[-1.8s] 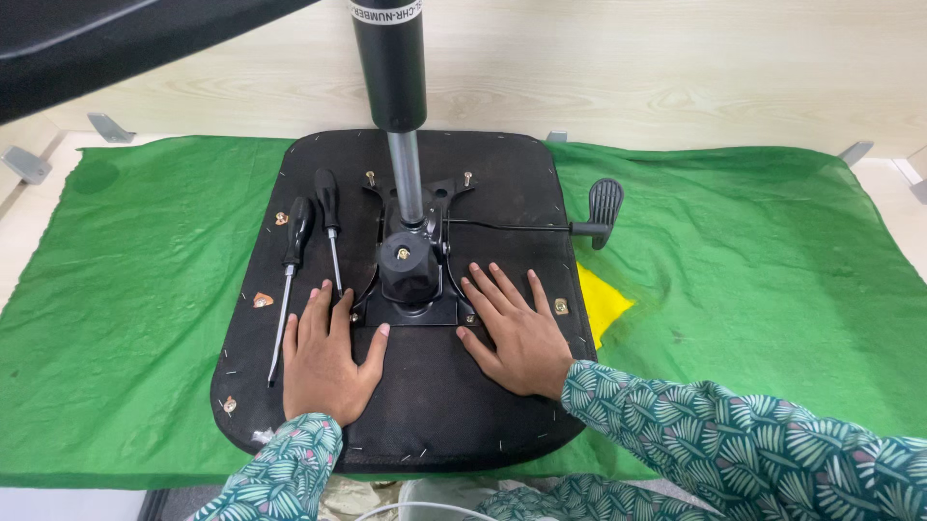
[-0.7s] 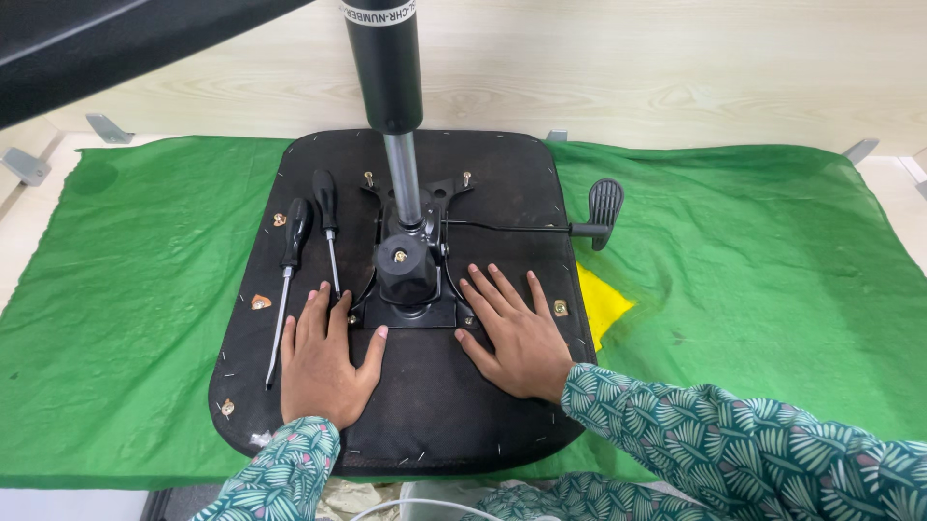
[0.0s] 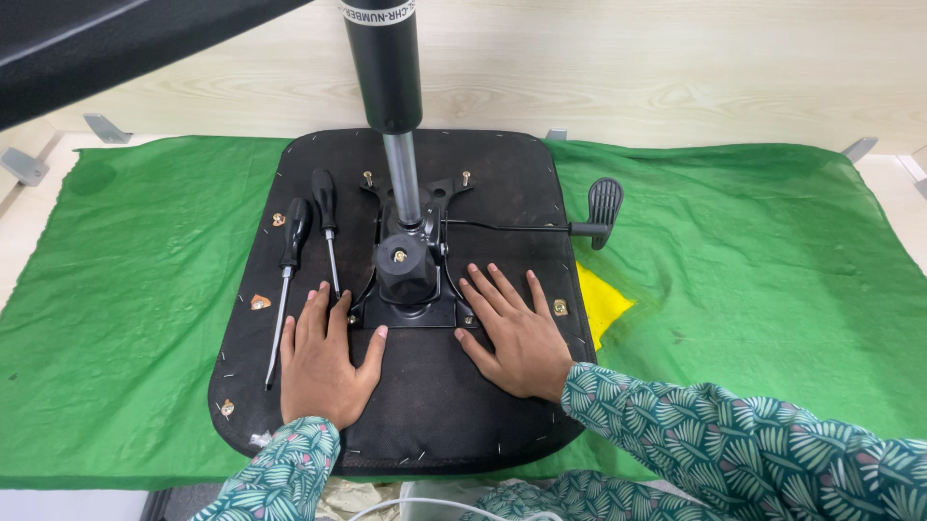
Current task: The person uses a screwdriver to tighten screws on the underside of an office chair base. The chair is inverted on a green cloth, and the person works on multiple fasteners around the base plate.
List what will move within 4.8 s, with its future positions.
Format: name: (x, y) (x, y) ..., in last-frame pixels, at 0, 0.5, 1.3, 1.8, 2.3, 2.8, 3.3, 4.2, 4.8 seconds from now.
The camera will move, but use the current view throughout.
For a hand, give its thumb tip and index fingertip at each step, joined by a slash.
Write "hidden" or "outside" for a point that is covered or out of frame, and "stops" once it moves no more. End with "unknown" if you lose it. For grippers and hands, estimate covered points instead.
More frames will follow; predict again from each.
long black-handled screwdriver: (287, 269) (287, 269) (287, 269) (287, 269) (287, 269) (287, 269) (266, 287) (258, 259) (293, 264)
left hand: (381, 331)/(342, 293) (382, 331)/(343, 293) (381, 331)/(342, 292) (380, 331)/(342, 292) (334, 323)/(318, 289) (286, 347)/(245, 323) (276, 359)/(275, 363) (254, 375)/(272, 361) (266, 409)/(272, 357)
right hand: (462, 337)/(468, 280) (463, 337)/(467, 280) (463, 337)/(467, 279) (464, 336)/(468, 280) (469, 336)/(471, 296) (443, 362)/(447, 353) (359, 391)/(365, 381) (203, 291)/(236, 301) (224, 308)/(233, 304)

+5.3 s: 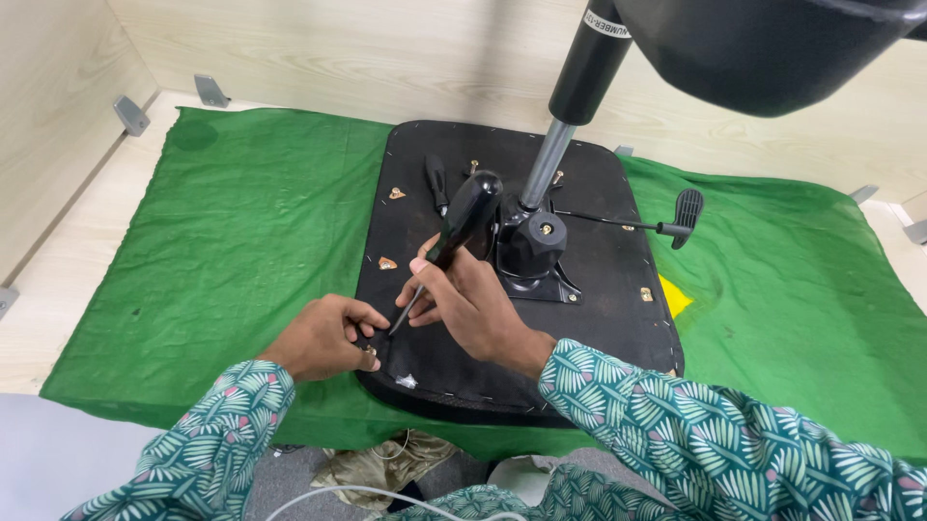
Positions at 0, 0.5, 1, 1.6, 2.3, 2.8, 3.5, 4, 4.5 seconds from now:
long black-handled screwdriver: (443, 252) (403, 274) (378, 280) (389, 261) (376, 265) (363, 268) (366, 280) (393, 260) (406, 328)
left hand: (376, 369)/(383, 329) (366, 361)/(366, 347) (368, 359)/(363, 348) (368, 355)/(364, 339) (373, 350)/(368, 338) (373, 348)/(366, 339) (374, 351)/(367, 344) (373, 348)/(376, 337) (376, 345)/(368, 343)
right hand: (422, 262)/(418, 265) (379, 293)/(377, 289) (347, 305)/(354, 306) (360, 281)/(355, 273) (350, 284)/(350, 270) (335, 290)/(333, 270) (349, 306)/(338, 276) (377, 276)/(385, 278) (391, 348)/(390, 340)

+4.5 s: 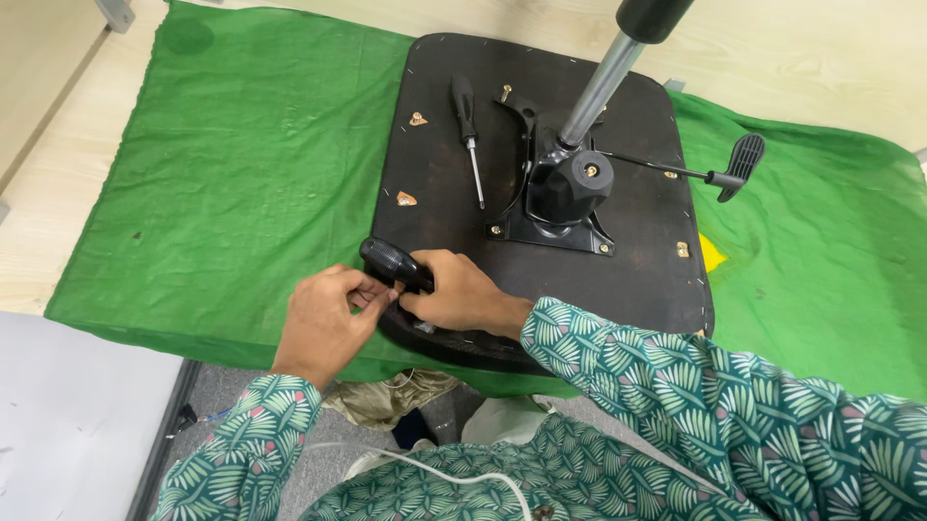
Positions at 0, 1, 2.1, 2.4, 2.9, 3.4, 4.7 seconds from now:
long black-handled screwdriver: (420, 278) (424, 275) (418, 291) (424, 261) (402, 198) (403, 190) (389, 208)
right hand: (406, 301)/(404, 291) (405, 293)/(400, 291) (411, 307)/(409, 284) (396, 268)/(402, 237) (375, 211)/(387, 163) (386, 205)/(390, 154) (366, 234)/(368, 211)

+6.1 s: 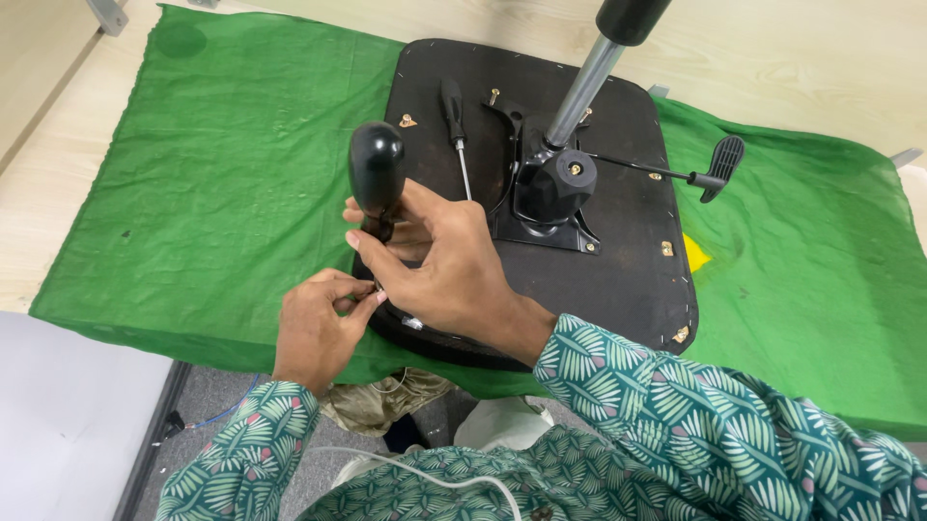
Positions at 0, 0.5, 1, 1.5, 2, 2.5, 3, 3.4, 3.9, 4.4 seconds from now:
long black-handled screwdriver: (378, 210) (372, 201) (372, 195) (369, 198) (408, 158) (445, 259) (432, 246) (452, 264) (459, 265) (469, 232)
short black-handled screwdriver: (458, 137) (458, 137) (458, 137) (458, 137) (458, 137) (458, 137) (458, 137) (458, 137) (464, 163) (484, 163)
left hand: (381, 298)/(372, 283) (380, 297)/(370, 286) (380, 297)/(369, 287) (380, 296)/(370, 285) (379, 295)/(373, 284) (396, 275)/(386, 262) (408, 267)/(393, 213) (411, 270)/(389, 213) (429, 253)/(394, 200) (460, 273)/(462, 209)
right hand: (356, 242)/(358, 198) (339, 229)/(349, 203) (353, 230)/(343, 184) (346, 226)/(363, 173) (389, 184)/(397, 130) (440, 262)/(434, 243) (435, 241)/(445, 224) (456, 201)/(471, 167) (450, 205)/(450, 214) (466, 214)/(459, 218)

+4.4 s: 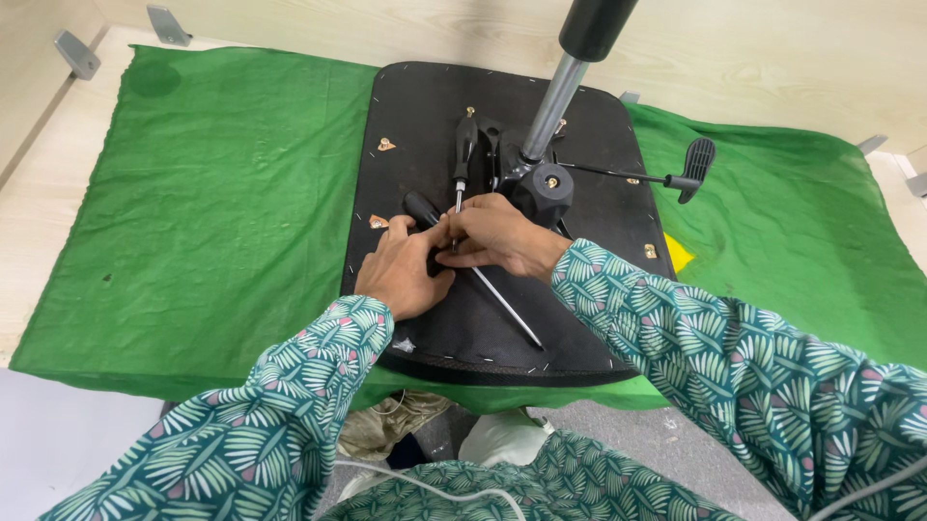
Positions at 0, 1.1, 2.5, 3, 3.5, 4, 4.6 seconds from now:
short black-handled screwdriver: (461, 177) (397, 200) (352, 234) (334, 247) (339, 241) (343, 246) (354, 248)
left hand: (446, 283)/(444, 221) (386, 223)/(398, 221) (362, 321)/(352, 310) stops
right hand: (448, 226)/(442, 230) (405, 210)/(398, 232) (349, 245)/(349, 249) (336, 266)/(343, 263) (337, 268)/(350, 252) (347, 277)/(347, 257) (359, 275)/(351, 227)

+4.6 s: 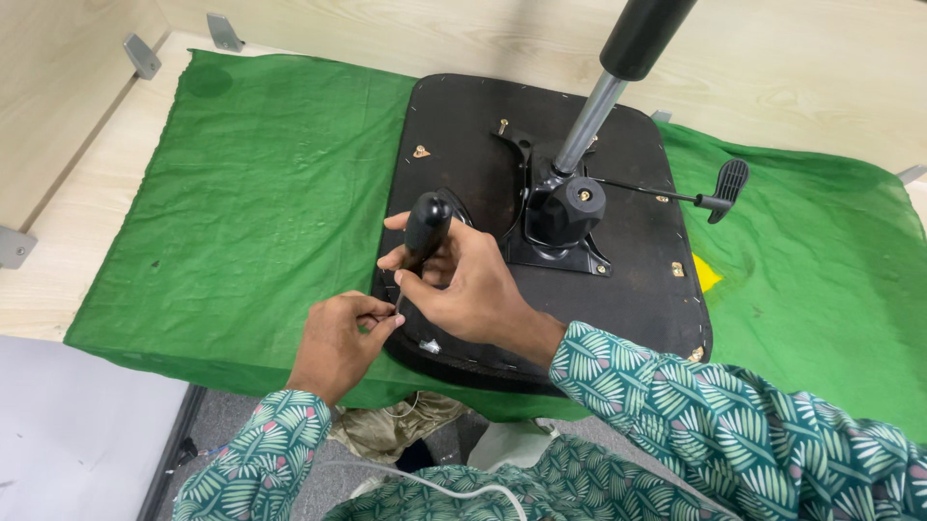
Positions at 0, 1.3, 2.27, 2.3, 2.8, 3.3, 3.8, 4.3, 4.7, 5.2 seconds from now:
short black-handled screwdriver: (417, 250) (433, 303) (428, 312) (427, 312) (423, 217) (424, 232) (413, 245) (371, 273) (421, 234) (404, 298)
small metal screw: (397, 313) (399, 318) (392, 319) (392, 319) (388, 320) (386, 323) (388, 316) (385, 316) stops
right hand: (403, 277)/(397, 230) (409, 320)/(407, 312) (421, 331)/(410, 308) (419, 331)/(410, 310) (388, 228)/(392, 221) (398, 208)/(407, 214) (380, 248)/(399, 245) (351, 293)/(359, 265) (385, 242)/(388, 239) (392, 322)/(403, 315)

